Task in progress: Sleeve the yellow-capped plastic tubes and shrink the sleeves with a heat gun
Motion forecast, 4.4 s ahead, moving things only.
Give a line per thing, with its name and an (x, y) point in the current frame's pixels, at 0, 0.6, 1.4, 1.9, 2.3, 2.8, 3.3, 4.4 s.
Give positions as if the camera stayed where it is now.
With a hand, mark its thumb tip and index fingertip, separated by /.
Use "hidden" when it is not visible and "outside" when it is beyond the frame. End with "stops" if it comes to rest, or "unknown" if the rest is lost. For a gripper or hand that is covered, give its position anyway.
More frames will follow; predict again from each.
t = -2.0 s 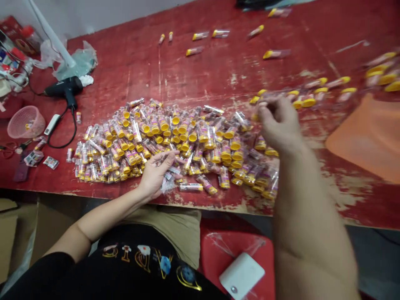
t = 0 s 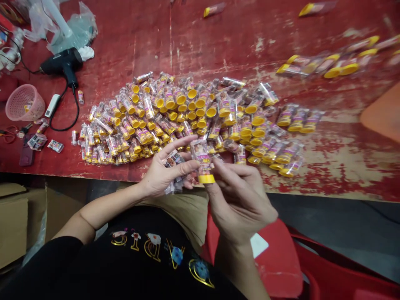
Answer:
yellow-capped plastic tube: (202, 163) (206, 164) (237, 144) (294, 116) (291, 115) (285, 112) stops
yellow-capped plastic tube: (300, 62) (300, 62) (300, 62) (300, 62) (295, 53) (218, 145) (251, 168) (211, 171)
bunch of printed plastic sleeves: (175, 171) (180, 173) (188, 173) (175, 156) (185, 143) (175, 160) (174, 173) (176, 173)
left hand: (205, 162)/(196, 138) (217, 171)/(199, 140) (215, 149)/(202, 130) (193, 130)/(183, 131) (197, 112)/(192, 123) (190, 129)/(179, 140) (194, 146)/(177, 153) (211, 159)/(195, 149)
right hand: (204, 180)/(218, 161) (206, 176)/(224, 167) (258, 152)/(275, 142) (287, 108)/(294, 98) (275, 54)/(291, 61) (208, 137)/(203, 144) (260, 179)/(271, 153) (215, 183)/(230, 168)

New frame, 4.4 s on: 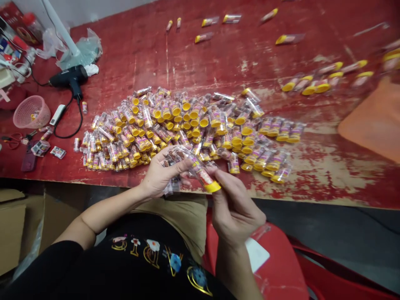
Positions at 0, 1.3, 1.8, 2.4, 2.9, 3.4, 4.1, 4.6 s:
yellow-capped plastic tube: (204, 175) (209, 161) (207, 161) (201, 162) (273, 184) (263, 188) (232, 183) (228, 179)
bunch of printed plastic sleeves: (173, 177) (184, 174) (184, 173) (178, 176) (186, 181) (184, 186) (193, 185) (191, 184)
left hand: (201, 163)/(189, 155) (216, 163)/(204, 142) (216, 162)/(203, 142) (201, 151)/(197, 144) (212, 168)/(210, 162) (211, 175)/(209, 169) (220, 194)/(223, 182) (213, 185)/(216, 178)
right hand: (209, 187)/(219, 171) (214, 170)/(218, 162) (212, 169)/(223, 160) (220, 167)/(218, 158) (250, 184)/(257, 181) (246, 181)/(251, 182) (229, 186)/(237, 166) (228, 181)/(235, 162)

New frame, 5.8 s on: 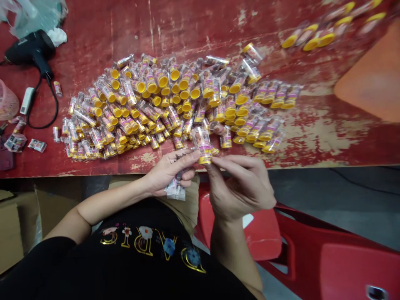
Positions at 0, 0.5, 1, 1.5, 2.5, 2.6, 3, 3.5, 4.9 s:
yellow-capped plastic tube: (203, 146) (206, 146) (305, 107) (302, 111) (297, 117) stops
yellow-capped plastic tube: (252, 53) (252, 53) (252, 53) (243, 80) (215, 156) (209, 158) (194, 158) (191, 154) (261, 67)
yellow-capped plastic tube: (292, 38) (292, 38) (292, 38) (292, 38) (292, 38) (292, 38) (292, 38) (292, 38) (286, 28)
bunch of printed plastic sleeves: (176, 185) (179, 184) (170, 163) (172, 140) (165, 173) (165, 174) (161, 170) (165, 167) (187, 147)
left hand: (208, 153)/(199, 161) (212, 150)/(208, 158) (187, 132)/(184, 132) (181, 107)/(183, 112) (176, 131)/(172, 142) (175, 132)/(172, 143) (182, 140)/(173, 137) (196, 161)/(180, 130) (209, 110)/(194, 111)
right hand: (205, 163)/(210, 158) (219, 157)/(224, 156) (306, 97)/(305, 98) unknown

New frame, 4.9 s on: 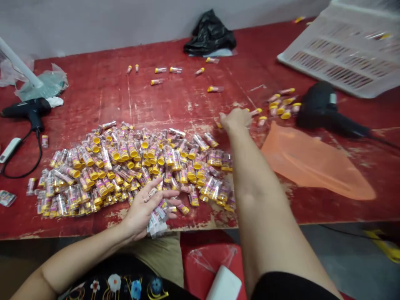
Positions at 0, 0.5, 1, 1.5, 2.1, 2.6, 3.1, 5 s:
yellow-capped plastic tube: (221, 122) (177, 194) (171, 223) (175, 239) (181, 236) (173, 239) (167, 230) (199, 128)
yellow-capped plastic tube: (225, 133) (225, 133) (225, 133) (225, 133) (225, 133) (225, 133) (225, 133) (239, 110)
bunch of printed plastic sleeves: (157, 219) (146, 215) (126, 238) (128, 248) (129, 247) (131, 241) (138, 254) (149, 211)
left hand: (170, 192)/(164, 180) (157, 191)/(156, 189) (128, 205)/(131, 211) (134, 223)/(138, 218) (138, 223)/(143, 219) (154, 231)/(150, 200) (165, 264)/(167, 225) (161, 186)/(155, 184)
right hand: (220, 109)/(225, 111) (159, 200)/(165, 189) (162, 235)/(161, 219) (166, 246)/(168, 245) (171, 246)/(180, 245) (173, 256)/(172, 252) (168, 250)/(171, 247) (216, 107)/(220, 105)

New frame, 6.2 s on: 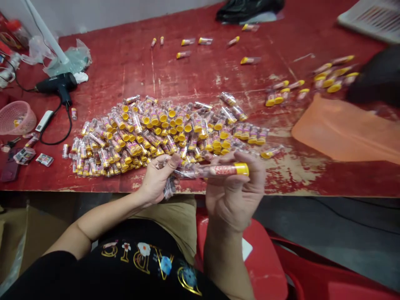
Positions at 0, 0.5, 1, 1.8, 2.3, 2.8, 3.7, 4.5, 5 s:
yellow-capped plastic tube: (226, 169) (192, 177) (196, 175) (196, 164) hidden hidden (253, 111) stops
yellow-capped plastic tube: (271, 99) (271, 99) (271, 99) (271, 99) (264, 96) (260, 94) (211, 152) (208, 176) (225, 170)
bunch of printed plastic sleeves: (169, 183) (169, 182) (177, 178) (182, 168) (175, 177) (181, 152) (178, 175) (172, 181) (184, 178)
left hand: (185, 154)/(173, 165) (201, 174)/(191, 156) (210, 188)/(199, 154) (211, 181)/(200, 141) (186, 157)/(178, 145) (195, 126)/(193, 134) (193, 143)/(181, 151) (190, 142)/(180, 156) (208, 151)/(184, 155)
right hand: (234, 178)/(230, 155) (197, 189)/(204, 171) (198, 182)/(209, 175) (198, 177)/(194, 166) unknown

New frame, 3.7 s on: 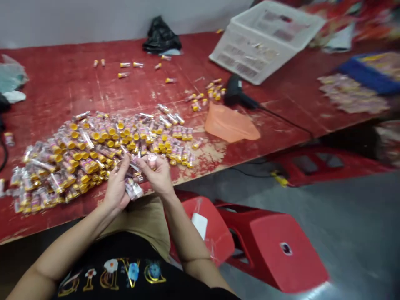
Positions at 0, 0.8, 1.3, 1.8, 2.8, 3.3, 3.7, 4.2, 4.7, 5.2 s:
yellow-capped plastic tube: (149, 161) (150, 181) (157, 174) (158, 177) (153, 178) (149, 181) (153, 180) (160, 183) (153, 184) (155, 185)
bunch of printed plastic sleeves: (133, 185) (129, 192) (135, 187) (135, 188) (134, 180) (132, 189) (135, 193) (130, 189) (134, 196) (134, 195)
left hand: (137, 155)/(133, 162) (134, 155)/(132, 167) (146, 161)/(135, 166) (150, 163)/(138, 169) (153, 168)/(148, 170) (140, 158)/(138, 163) (147, 162)/(142, 169) (133, 151)/(133, 159) (141, 160)/(140, 167) (146, 172)/(154, 178)
right hand: (137, 158)/(139, 166) (155, 185)/(157, 175) (161, 183)/(159, 166) (158, 183)/(157, 169) (160, 185)/(160, 168) (160, 186)/(162, 178) (162, 187)/(164, 175) (166, 189)/(168, 177) (161, 190)/(161, 177) (165, 189)/(170, 175)

